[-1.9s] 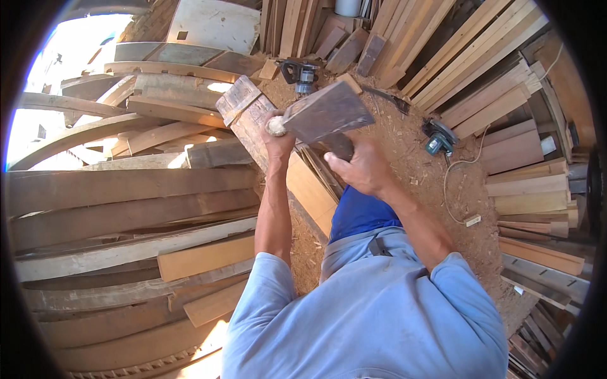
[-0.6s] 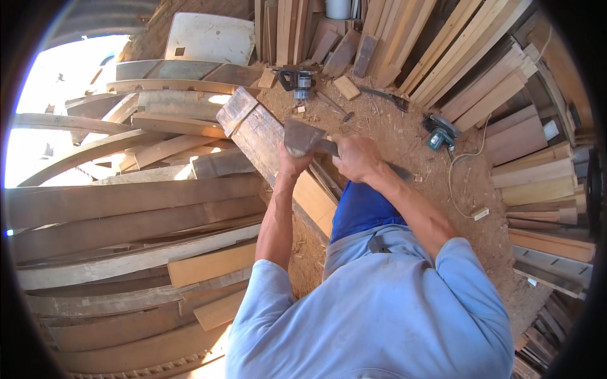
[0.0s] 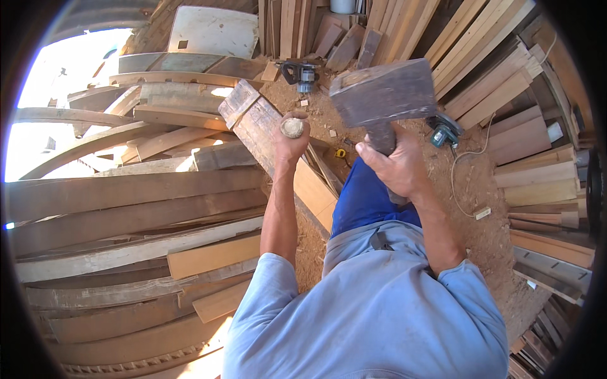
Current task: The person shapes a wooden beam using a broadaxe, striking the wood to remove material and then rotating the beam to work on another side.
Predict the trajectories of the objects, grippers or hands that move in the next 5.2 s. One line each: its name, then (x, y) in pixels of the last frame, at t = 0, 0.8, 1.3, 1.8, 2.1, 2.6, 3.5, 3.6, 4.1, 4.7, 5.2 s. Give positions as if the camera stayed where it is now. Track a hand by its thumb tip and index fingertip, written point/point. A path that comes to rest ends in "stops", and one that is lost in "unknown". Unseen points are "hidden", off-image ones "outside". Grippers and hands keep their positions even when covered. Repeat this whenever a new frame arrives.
broad-bladed axe with dark handle: (382, 100) (325, 125) (343, 123) (417, 99) (399, 102) (332, 135) (433, 111) (435, 112) (342, 137) (419, 113) (381, 121)
wooden-handled chisel: (293, 129) (304, 145) (289, 132) (300, 133) (305, 137) (312, 149) (319, 147) (322, 148) (322, 154) (304, 137) (326, 147)
left hand: (306, 123)/(305, 120) (322, 140)/(315, 130) (299, 126)/(298, 121) (313, 129)/(313, 126) (319, 130)/(319, 126) (328, 145)/(325, 137) (330, 139)/(330, 135) (332, 140)/(332, 136) (336, 153)/(330, 142) (318, 130)/(317, 126) (339, 145)/(337, 138)
right hand: (362, 146)/(366, 140) (345, 156)/(349, 152) (347, 165)/(352, 160) (389, 143)/(392, 136) (374, 141)/(379, 138) (354, 162)/(361, 156) (399, 152)/(404, 150) (399, 152)/(405, 150) (361, 167)/(368, 159) (396, 156)/(398, 149) (373, 158)/(379, 155)

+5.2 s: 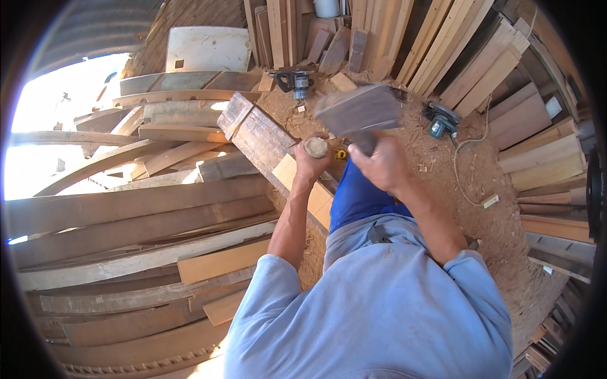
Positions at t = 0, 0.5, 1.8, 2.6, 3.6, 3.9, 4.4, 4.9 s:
broad-bladed axe with dark handle: (358, 116) (356, 123) (442, 122) (367, 131) (371, 132) (360, 143) (393, 123) (343, 150)
wooden-handled chisel: (316, 148) (304, 140) (310, 154) (303, 151) (327, 160) (315, 158) (311, 156) (323, 166)
left hand: (328, 145)/(325, 138) (317, 138)/(312, 133) (324, 145)/(323, 143) (319, 144)/(316, 139) (337, 155)/(335, 150) (328, 154)/(326, 149) (326, 146)/(325, 145) (338, 162)/(335, 156)
right hand: (355, 152)/(361, 149) (359, 164)/(366, 159) (398, 153)/(404, 152) (371, 170)/(375, 162) (370, 168)/(374, 161) (371, 178)/(374, 167) (384, 165)/(386, 155) (368, 175)/(373, 166)

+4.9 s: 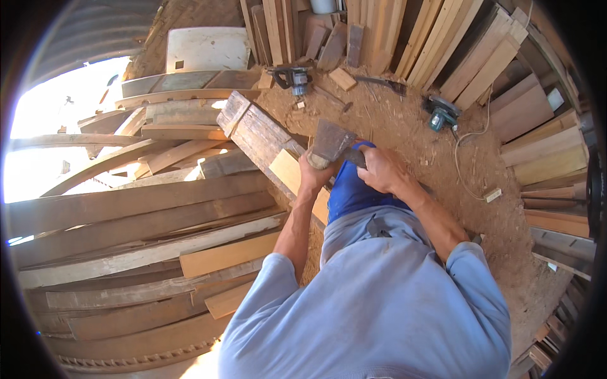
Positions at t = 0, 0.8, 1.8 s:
broad-bladed axe with dark handle: (335, 144) (345, 148) (407, 214)
wooden-handled chisel: (318, 160) hidden (286, 166)
left hand: (333, 156)/(329, 150) (332, 153)/(327, 145) (291, 161)/(290, 160)
right hand: (361, 168)/(366, 159) (351, 188)/(354, 176) (359, 220)/(369, 213)

